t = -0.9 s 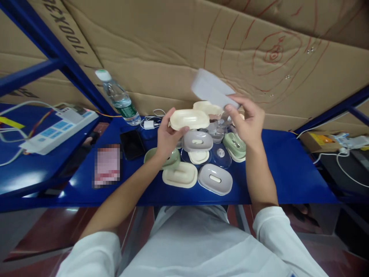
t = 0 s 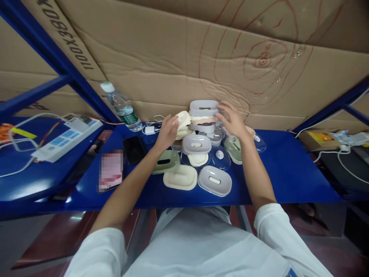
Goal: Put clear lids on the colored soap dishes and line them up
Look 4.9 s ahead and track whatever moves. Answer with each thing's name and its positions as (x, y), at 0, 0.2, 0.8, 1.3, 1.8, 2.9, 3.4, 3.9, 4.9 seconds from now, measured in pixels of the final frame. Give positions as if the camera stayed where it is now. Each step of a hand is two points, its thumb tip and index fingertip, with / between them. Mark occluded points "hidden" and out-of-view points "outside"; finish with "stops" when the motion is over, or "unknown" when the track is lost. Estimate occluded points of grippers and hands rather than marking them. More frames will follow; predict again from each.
gray soap dish: (215, 180) (215, 180) (215, 180) (217, 178) (239, 115) (239, 125) stops
cream soap dish base: hidden hidden hidden hidden (217, 183) (211, 192) (208, 190) (208, 189) (206, 199)
green soap dish: (233, 147) (233, 147) (233, 147) (233, 147) (233, 147) (233, 147) (231, 148) (233, 146) (203, 183)
cream soap dish base: (180, 178) (180, 178) (180, 178) (183, 179) (184, 179) (169, 175) stops
left hand: (179, 122)/(178, 117) (173, 123)/(175, 120) (171, 177)/(173, 174) (185, 200)/(193, 189) (182, 193)/(189, 184) (197, 207)/(203, 200) (200, 207)/(201, 201) (199, 204)/(201, 200) (195, 201)/(199, 193)
right hand: (217, 114)/(216, 106) (234, 116)/(231, 108) (245, 180)/(242, 179) (224, 194)/(218, 182) (243, 127)/(242, 122) (226, 196)/(222, 193) (243, 156)/(241, 154) (245, 158)/(244, 152) (214, 199)/(212, 198)

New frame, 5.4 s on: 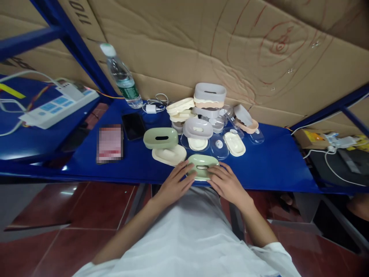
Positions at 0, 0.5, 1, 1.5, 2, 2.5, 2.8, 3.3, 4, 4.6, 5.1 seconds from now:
green soap dish: (203, 166) (203, 166) (204, 165) (203, 167) (201, 166) (202, 161) (202, 161) (202, 161) (218, 147) (221, 143) (221, 143)
clear lid with sticker: (219, 146) (219, 146) (219, 146) (219, 146) (226, 160) (211, 165) (203, 165) (202, 164) (221, 146) (223, 142) (223, 142)
cream soap dish base: (169, 155) (169, 155) (169, 155) (169, 155) (169, 155) (169, 155) (169, 155) (169, 155) (169, 155) (187, 165) (191, 168)
left hand: (191, 179)/(197, 174) (194, 181)/(197, 176) (193, 182)/(197, 180) (195, 186)/(195, 180) (194, 184)/(195, 178) (192, 182)/(194, 167) (193, 183)/(196, 171) (192, 183)/(194, 173) (190, 178)/(195, 172) (187, 189)/(191, 186) (173, 169)/(177, 161)
right hand: (209, 181)/(207, 181) (210, 184)/(207, 178) (211, 185)/(207, 179) (212, 184)/(208, 176) (221, 171)/(227, 160) (220, 182)/(217, 172) (211, 185)/(205, 177) (208, 185)/(203, 180) (220, 172)/(225, 155) (203, 170)/(198, 160) (195, 183)/(194, 167)

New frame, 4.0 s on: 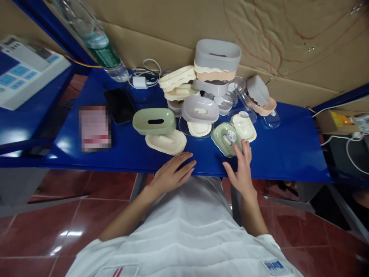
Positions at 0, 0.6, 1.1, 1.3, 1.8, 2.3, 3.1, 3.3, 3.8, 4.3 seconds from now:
cream soap dish base: (166, 142) (187, 154) (191, 156) (191, 157) (195, 168) hidden hidden hidden hidden hidden
green soap dish: (155, 122) (155, 122) (155, 122) (156, 127) (193, 155) (191, 156) (191, 154) (191, 153) (191, 152) (196, 156)
clear lid with sticker: (196, 129) (196, 129) (196, 129) (196, 129) (196, 129) (196, 129) (200, 131) (201, 122) (205, 146) (195, 153)
left hand: (190, 168)/(196, 164) (187, 180)/(192, 177) (170, 159)/(174, 150) (159, 143)/(160, 135) (185, 168)/(193, 165) (183, 170)/(194, 166) (186, 167)/(192, 163) (186, 167)/(192, 164) (186, 167)/(185, 153) (189, 170)/(188, 152)
right hand: (225, 163)/(233, 145) (205, 161)/(199, 149) (196, 174)/(194, 157) (196, 174)/(194, 157) (202, 172)/(200, 162) (199, 174)/(194, 164) (210, 140)/(205, 138) (219, 136)/(216, 128) (225, 144)/(216, 138) (202, 172)/(203, 152)

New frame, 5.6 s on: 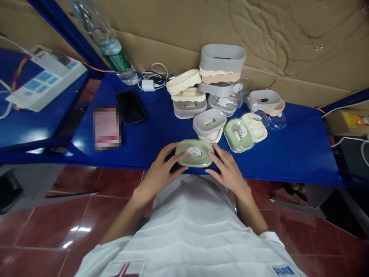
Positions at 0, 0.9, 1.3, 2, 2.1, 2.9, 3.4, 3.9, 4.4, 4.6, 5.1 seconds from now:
green soap dish: (195, 153) (167, 136) stops
clear lid with sticker: (194, 152) (166, 134) stops
gray soap dish: (209, 122) (212, 122) (211, 141) (217, 143) (215, 146) (209, 154) (208, 153) (208, 153) (207, 153) (207, 151) (204, 151)
cream soap dish base: (212, 137) (217, 137) (207, 156) (203, 156) (203, 157) hidden hidden hidden hidden hidden hidden
clear lid with sticker: (255, 102) (255, 102) (255, 102) (255, 102) (255, 102) (255, 102) (255, 102) (259, 103) (210, 151) (208, 148) (204, 146)
left hand: (185, 166)/(187, 151) (214, 149)/(217, 135) (202, 163)/(202, 159) (190, 168)/(194, 160) (192, 166)/(197, 157) (196, 166)/(201, 160) (196, 165)/(201, 160) (196, 166)/(202, 160) (196, 167)/(200, 156) stops
right hand: (208, 171)/(207, 152) (238, 158)/(238, 146) (220, 161)/(219, 149) (224, 159)/(220, 151) (222, 162)/(218, 155) (213, 169)/(209, 164) (235, 152)/(235, 139) (257, 104)/(258, 108) (233, 155)/(231, 143) (227, 153)/(226, 141) (211, 165)/(209, 148)

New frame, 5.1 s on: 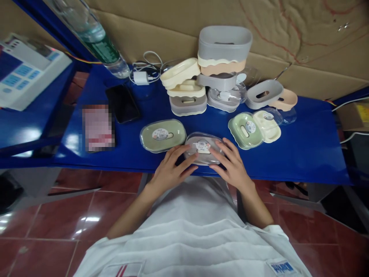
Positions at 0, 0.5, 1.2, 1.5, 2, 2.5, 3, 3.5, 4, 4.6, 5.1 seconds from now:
gray soap dish: (264, 94) (264, 94) (264, 94) (264, 94) (264, 94) (264, 94) (264, 94) (279, 96) (211, 158) (206, 157) (206, 157)
gray soap dish: (204, 152) (204, 153) (211, 142) (209, 127) stops
clear lid with sticker: (204, 147) (203, 151) (211, 139) (209, 123) stops
cream soap dish base: (268, 126) (268, 126) (268, 126) (268, 126) (274, 135) (257, 145) (206, 159) (207, 160) (209, 173) hidden hidden
left hand: (195, 166)/(199, 154) (195, 167)/(201, 158) (192, 164)/(200, 156) (190, 164)/(198, 160) (191, 164)/(198, 161) (195, 167)/(199, 160) (196, 167)/(199, 165) (192, 167)/(200, 161) (194, 169)/(200, 164) stops
right hand: (211, 167)/(209, 149) (212, 169)/(207, 156) (216, 158)/(214, 142) (231, 142)/(237, 121) (264, 145)/(265, 140) (258, 163)/(254, 158) (268, 124)/(257, 117) (273, 122)/(271, 106) (212, 173)/(201, 167) (219, 174)/(210, 168) (250, 159)/(245, 148)

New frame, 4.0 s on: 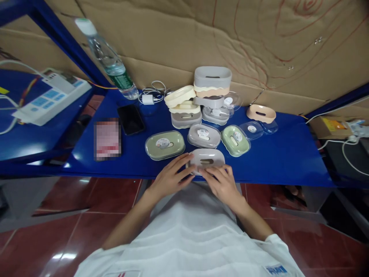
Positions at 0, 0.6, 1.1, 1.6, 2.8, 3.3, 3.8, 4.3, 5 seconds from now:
gray soap dish: (206, 161) (203, 161) (202, 161) (201, 160) (201, 160) (199, 160) (220, 158) (233, 145) (233, 145)
clear lid with sticker: (252, 129) (252, 129) (252, 129) (258, 150) (203, 158) (200, 159) (222, 156) (236, 142) (236, 142)
right hand: (208, 177)/(199, 171) (215, 177)/(207, 171) (240, 163)/(235, 152) (248, 157)/(253, 145) (205, 176)/(204, 155) (203, 178)/(200, 160) (220, 172)/(224, 155) (263, 138)/(272, 127) (261, 121)/(264, 116)

